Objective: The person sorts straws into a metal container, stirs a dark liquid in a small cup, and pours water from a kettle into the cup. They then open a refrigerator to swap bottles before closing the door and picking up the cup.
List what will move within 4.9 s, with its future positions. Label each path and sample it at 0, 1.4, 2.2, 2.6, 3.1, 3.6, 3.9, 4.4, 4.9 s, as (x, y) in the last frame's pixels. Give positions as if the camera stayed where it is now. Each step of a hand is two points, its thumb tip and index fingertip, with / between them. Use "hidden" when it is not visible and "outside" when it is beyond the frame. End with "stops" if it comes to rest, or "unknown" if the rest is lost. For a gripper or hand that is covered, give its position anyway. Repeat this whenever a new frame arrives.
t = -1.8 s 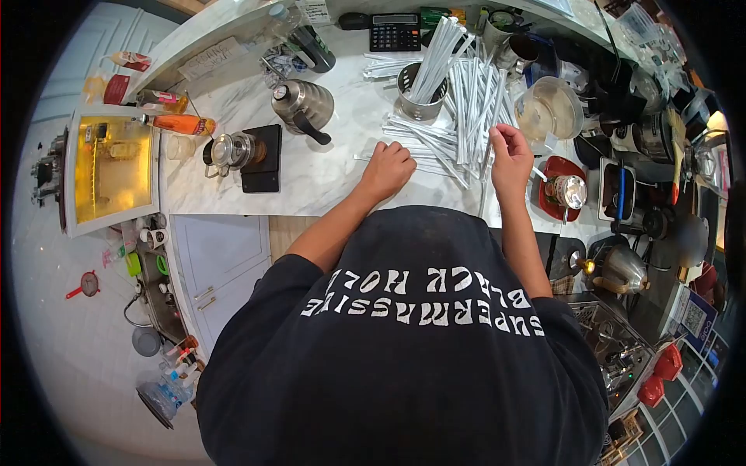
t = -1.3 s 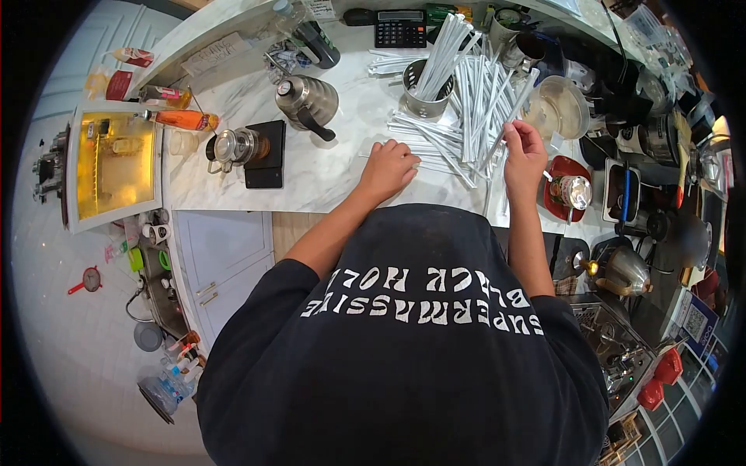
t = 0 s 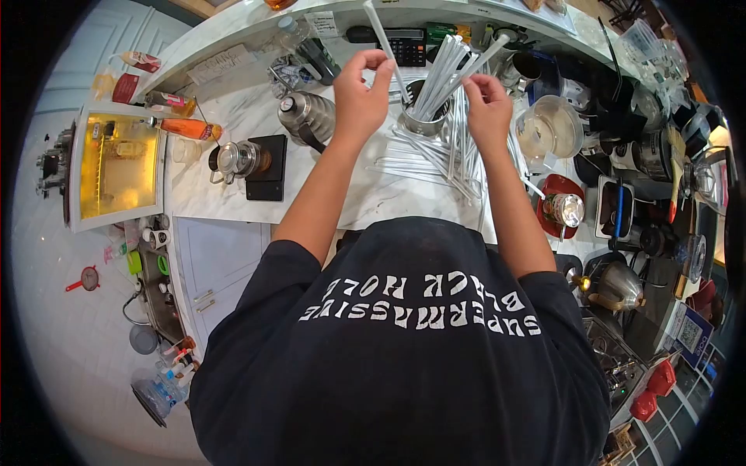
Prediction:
white paper-wrapped straw: hidden hidden (414, 170) (412, 160) (355, 72) (410, 77) hidden hidden hidden
white paper-wrapped straw: hidden hidden hidden hidden (504, 91) (454, 97) hidden hidden hidden
left hand: (392, 63)/(388, 61) (394, 168)/(391, 162) (390, 175)/(388, 167) (385, 160)/(385, 154) (320, 63)/(312, 57) (414, 79)/(403, 66) (425, 81)/(416, 71) (408, 86)/(400, 75) (396, 170)/(396, 159)
right hand: (465, 79)/(465, 79) (443, 162)/(447, 159) (450, 164)/(454, 162) (460, 160)/(461, 156) (494, 102)/(496, 98) (451, 99)/(460, 95) (445, 82)/(456, 79) (451, 83)/(461, 84) (446, 171)/(449, 172)

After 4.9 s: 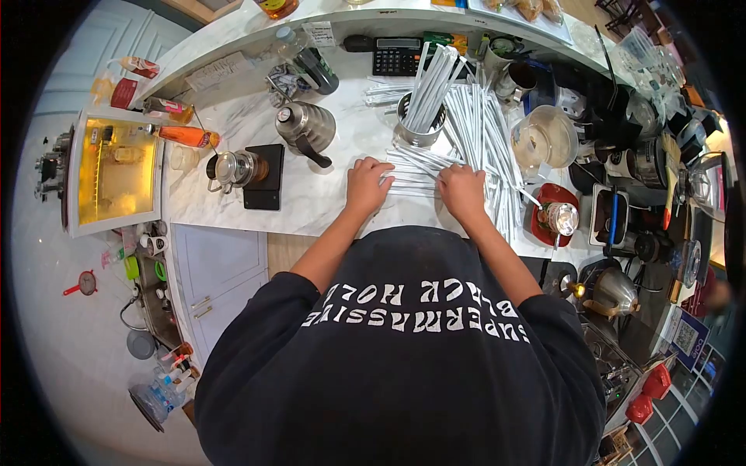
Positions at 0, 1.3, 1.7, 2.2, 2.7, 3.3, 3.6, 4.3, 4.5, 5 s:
white paper-wrapped straw: hidden (401, 171) (365, 122) (399, 81) (414, 76) stops
white paper-wrapped straw: hidden hidden (497, 190) (450, 93) hidden hidden hidden hidden hidden hidden
white paper-wrapped straw: hidden hidden hidden hidden hidden hidden hidden (398, 175) (386, 169) (362, 100)
white paper-wrapped straw: hidden hidden hidden hidden hidden hidden hidden hidden (438, 159) (495, 92)
left hand: (392, 181)/(392, 170) (371, 167)/(369, 167) (325, 105)/(321, 108) (406, 81)/(395, 69) (414, 100)/(407, 88) (394, 177)/(392, 166) (399, 185)/(400, 176) (368, 176)/(366, 172) (352, 165)/(346, 154) (336, 76)/(327, 58)
right hand: (442, 182)/(445, 182) (467, 176)/(469, 170) (491, 149)/(495, 144) (440, 112)/(446, 110) (436, 92)/(444, 89) (443, 164)/(446, 163) (445, 171)/(448, 168) (458, 172)/(462, 168) (468, 170)/(470, 163) (482, 97)/(489, 85)

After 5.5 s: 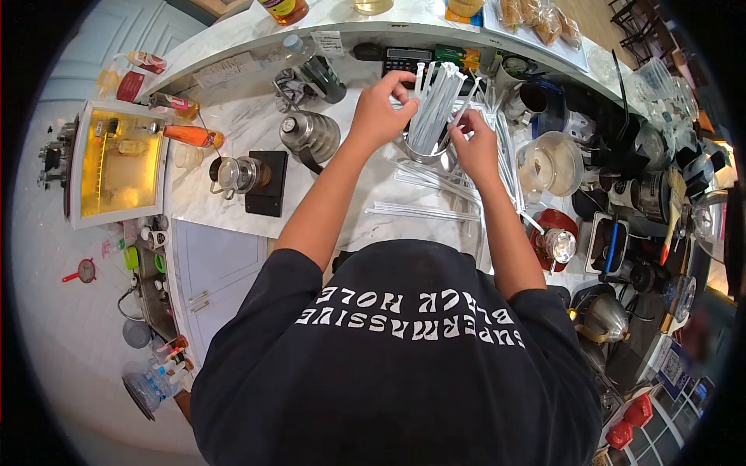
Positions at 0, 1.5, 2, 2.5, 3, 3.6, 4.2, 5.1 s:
clear glass syrup bottle with S-marked cap: (373, 6) (373, 6) outside (363, 23) (299, 163) (184, 254) (143, 252) (121, 220)
left hand: (417, 103)/(414, 81) (355, 161)/(352, 153) (361, 103)/(362, 98) (337, 128)/(352, 124) (293, 214)/(304, 213) (208, 268)/(216, 267) (175, 258)/(180, 256) (123, 235)/(126, 229)
right hand: (450, 127)/(454, 118) (392, 79)/(409, 55) outside (334, 79)/(355, 34) (283, 230)/(288, 177) (173, 283)/(168, 252) (136, 272)/(121, 226) (119, 235)/(102, 209)

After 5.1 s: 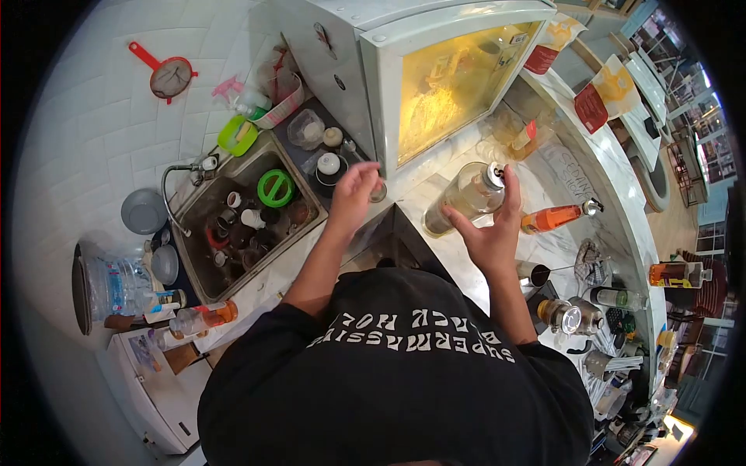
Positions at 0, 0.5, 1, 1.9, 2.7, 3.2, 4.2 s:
clear glass syrup bottle with S-marked cap: (465, 198) (462, 181) (473, 204) (510, 256) (516, 273) (463, 205) (449, 76)
glass mini-fridge door: (455, 91) (455, 85) (457, 94) (496, 127) (540, 140) stops
left hand: (376, 172)/(381, 165) (390, 136)/(373, 123) (399, 145)/(380, 132) (459, 209)/(452, 190) (444, 212)/(446, 202) (385, 187)/(390, 179) (333, 170)/(338, 164)
right hand: (446, 212)/(504, 166) (444, 196)/(495, 151) (456, 213)/(511, 181) (488, 266)/(548, 243) (491, 281)/(542, 259) (439, 217)/(488, 186) (433, 75)/(473, 54)

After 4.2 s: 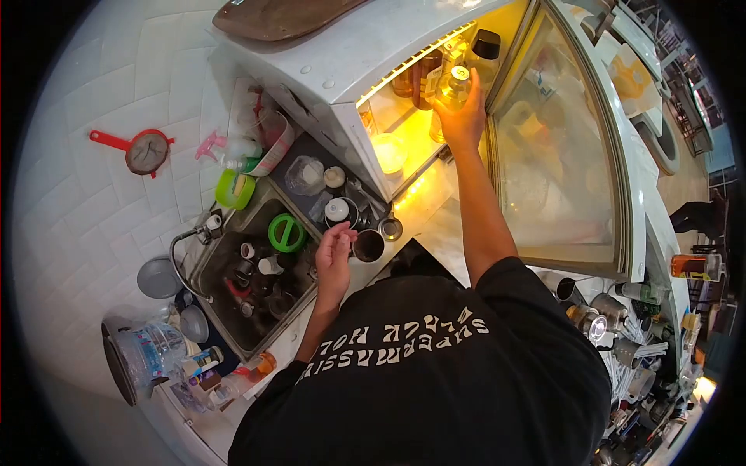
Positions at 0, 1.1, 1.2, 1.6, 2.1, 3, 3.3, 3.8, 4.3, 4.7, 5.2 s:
clear glass syrup bottle with S-marked cap: (451, 100) (450, 82) stops
glass mini-fridge door: (557, 151) (557, 151) (557, 151) (557, 151) (557, 151) (491, 141) (487, 137) (470, 141) stops
yellow syrup bottle with pink label and gray cap: (540, 140) (540, 140) (540, 140) (540, 140) (540, 140) (540, 140) (540, 140) (540, 140) (546, 125) (553, 143) (560, 172)
left hand: (344, 235)/(348, 224) (342, 224)/(345, 216) (343, 225)/(346, 216) (344, 232)/(347, 223) (390, 233)/(396, 223) (347, 250)/(352, 238) (357, 262)/(359, 248) (484, 263)/(487, 253) (482, 234)/(482, 230) (480, 233)/(479, 228) (476, 245)/(476, 239)
right hand: (433, 100)/(474, 69) (439, 101)/(465, 91) (441, 102)/(466, 91) (445, 179)/(458, 167) (568, 292)/(594, 309) (445, 233)/(479, 215) (466, 241)/(495, 212) (565, 163)/(588, 156) (558, 122)/(576, 112) (573, 144)/(588, 133) (593, 191)/(615, 181)

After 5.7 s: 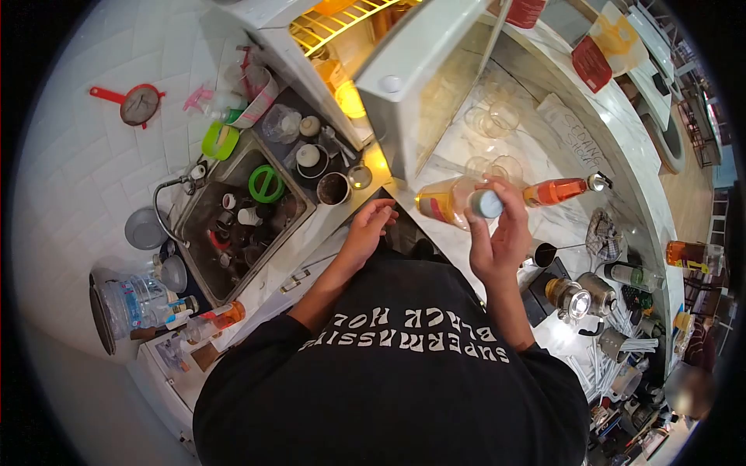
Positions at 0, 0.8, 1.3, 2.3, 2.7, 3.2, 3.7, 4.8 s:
glass mini-fridge door: (425, 76) (461, 68) (492, 77) (502, 87) (502, 87) (502, 87) (502, 87) (502, 94)
yellow syrup bottle with pink label and gray cap: (455, 202) (366, 171) (379, 163) (376, 39) (379, 49) hidden hidden (352, 41)
left hand: (386, 208)/(394, 204) (308, 199)/(319, 193) (307, 192)/(319, 187) (277, 184)/(285, 176) (279, 183)/(288, 177) (266, 197)/(274, 190) (262, 199)/(272, 192) (318, 211)/(324, 201)
right hand: (469, 213)/(494, 185) (351, 180)/(358, 155) (379, 158)/(400, 137) (365, 34)/(392, 17) (369, 62)/(397, 41) (353, 39)/(378, 32) (359, 34)/(377, 33) (447, 196)/(480, 176)

